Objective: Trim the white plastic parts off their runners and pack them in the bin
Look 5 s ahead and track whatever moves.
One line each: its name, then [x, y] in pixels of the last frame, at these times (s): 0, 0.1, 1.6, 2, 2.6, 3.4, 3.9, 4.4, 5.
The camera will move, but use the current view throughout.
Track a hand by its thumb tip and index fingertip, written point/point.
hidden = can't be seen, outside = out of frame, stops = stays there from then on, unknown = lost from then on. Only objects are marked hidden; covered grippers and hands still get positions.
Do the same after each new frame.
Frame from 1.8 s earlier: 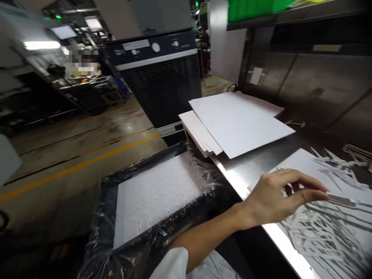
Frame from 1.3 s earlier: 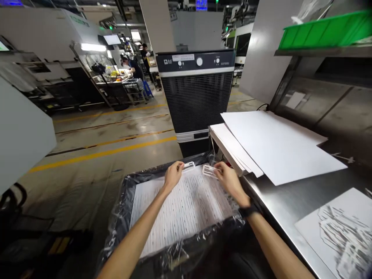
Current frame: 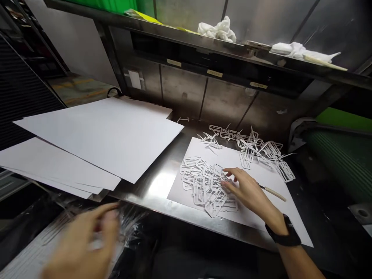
white plastic frame part: hidden hidden hidden hidden hidden [220, 213] outside outside hidden
left hand: [143, 207]/[141, 201] [163, 203]/[158, 202] outside outside [172, 236]/[175, 228] [218, 223]/[218, 205] unknown
right hand: [223, 180]/[222, 172] [222, 179]/[221, 169] outside outside [222, 191]/[222, 192] [236, 210]/[237, 204] unknown

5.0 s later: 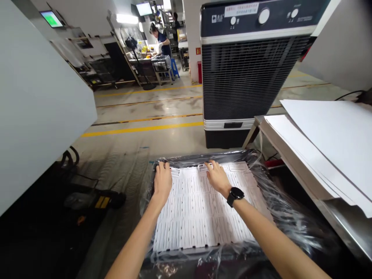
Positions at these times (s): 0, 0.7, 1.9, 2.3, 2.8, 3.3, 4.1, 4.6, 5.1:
large white paper sheet: [340, 139] [340, 139] [340, 139] [340, 139] [340, 139] [345, 139] outside [175, 195] [182, 202]
left hand: [175, 173]/[171, 167] [189, 182]/[187, 173] [244, 177]/[242, 169] [230, 183]/[226, 173] [290, 171]/[285, 160] outside [298, 115]/[273, 102] unknown
right hand: [204, 174]/[204, 165] [226, 176]/[228, 168] [279, 184]/[273, 176] [268, 210]/[265, 195] outside outside unknown

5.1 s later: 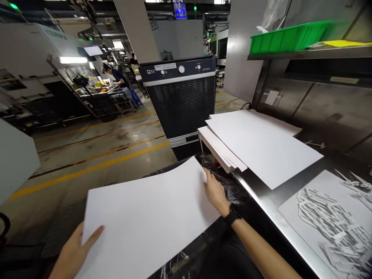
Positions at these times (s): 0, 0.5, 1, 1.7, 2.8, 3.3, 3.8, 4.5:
large white paper sheet: [150, 221] [172, 209] [170, 209] [175, 207] [172, 210] [173, 213] [172, 210] [170, 213]
left hand: [104, 220]/[98, 220] [140, 206]/[135, 198] [135, 211]/[129, 203] [158, 208]/[152, 198] [189, 182]/[188, 175] [194, 182]/[191, 175] [203, 186]/[202, 177] [207, 179]/[206, 171]
right hand: [202, 183]/[204, 173] [206, 184]/[207, 176] [207, 185]/[206, 177] [204, 188]/[204, 178] [195, 156]/[198, 154] [191, 156]/[190, 156] [207, 162]/[210, 158] [208, 214]/[212, 206]

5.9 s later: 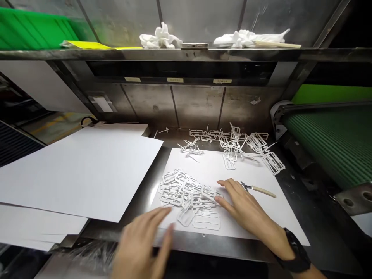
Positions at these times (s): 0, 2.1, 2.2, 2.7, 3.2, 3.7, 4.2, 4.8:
beige-handled cutters: [253, 190] [253, 190] [253, 190] [252, 192] [254, 155] [249, 163] [264, 159] [267, 158]
white plastic runner with attached frame: hidden outside outside [202, 132] [202, 136] [212, 142] [235, 163] [237, 166]
white plastic frame part: hidden hidden outside [200, 171] [202, 169] [205, 177] [209, 191] [207, 193]
left hand: [170, 232]/[173, 208] outside outside [189, 151]/[214, 159] [187, 153]/[215, 161] [198, 160]/[220, 172] [213, 175]/[227, 200] [212, 177]/[225, 205]
right hand: [219, 197]/[218, 187] [255, 224]/[260, 225] [267, 211]/[265, 210] [254, 201]/[257, 195] [262, 155]/[244, 155] [240, 166]/[239, 169] [253, 156]/[248, 163] [256, 156]/[251, 161]

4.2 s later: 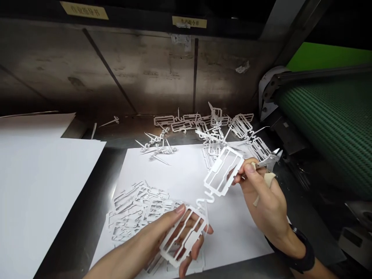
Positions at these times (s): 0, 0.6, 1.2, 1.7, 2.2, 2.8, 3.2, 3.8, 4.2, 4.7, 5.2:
beige-handled cutters: [266, 170] [271, 167] [263, 167] [258, 172] [256, 176] [263, 175] [263, 174] [214, 210] [214, 216] [214, 219] [213, 225]
white plastic runner with attached frame: [221, 175] [224, 180] [191, 152] [167, 140] [165, 141] [224, 180] [223, 181] [209, 163] [217, 175] [218, 177] [219, 186]
white plastic frame part: [184, 235] [182, 235] [173, 218] [170, 201] [167, 200] [178, 226] [179, 231] [173, 207] [177, 214] [179, 215] [182, 220]
left hand: [189, 202]/[213, 238] [188, 203]/[210, 243] [190, 208]/[187, 205] [141, 183]/[183, 178] [137, 179]/[183, 179] [199, 221]/[190, 239] [205, 222]/[199, 242] [195, 204]/[194, 218] [199, 215]/[198, 229] [194, 212]/[197, 230] [196, 219]/[196, 240]
right hand: [247, 164]/[240, 174] [252, 162]/[245, 170] [246, 163]/[245, 175] [235, 169]/[235, 174] [243, 174]/[243, 188] [248, 170]/[243, 189] [243, 170]/[240, 187] [200, 210]/[213, 224] [201, 218]/[208, 233] [201, 220]/[209, 235] [202, 229]/[204, 244]

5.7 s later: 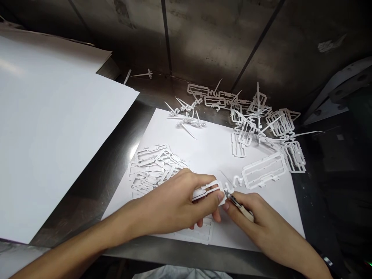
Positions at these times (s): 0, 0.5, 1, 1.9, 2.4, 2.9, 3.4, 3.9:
beige-handled cutters: [239, 206] [236, 202] [243, 172] [241, 155] [256, 163] [311, 174] [276, 176] [275, 185]
white plastic runner with attached frame: [260, 172] [238, 168] [238, 168] [212, 146] [219, 150] [210, 174] [198, 164] [203, 168]
white plastic frame part: [208, 193] [208, 190] [212, 205] stops
left hand: [227, 198]/[220, 213] [227, 193]/[220, 211] [189, 201]/[181, 204] [177, 153]/[199, 142] [195, 156]/[203, 145] [220, 132]/[253, 147] [171, 113]/[232, 146] [178, 116]/[217, 170]
right hand: [220, 203]/[222, 221] [222, 199]/[226, 220] [237, 172]/[232, 158] [234, 154]/[233, 158] [238, 158]/[234, 161] [278, 173]/[251, 176] [259, 179]/[248, 186] [256, 185]/[245, 195]

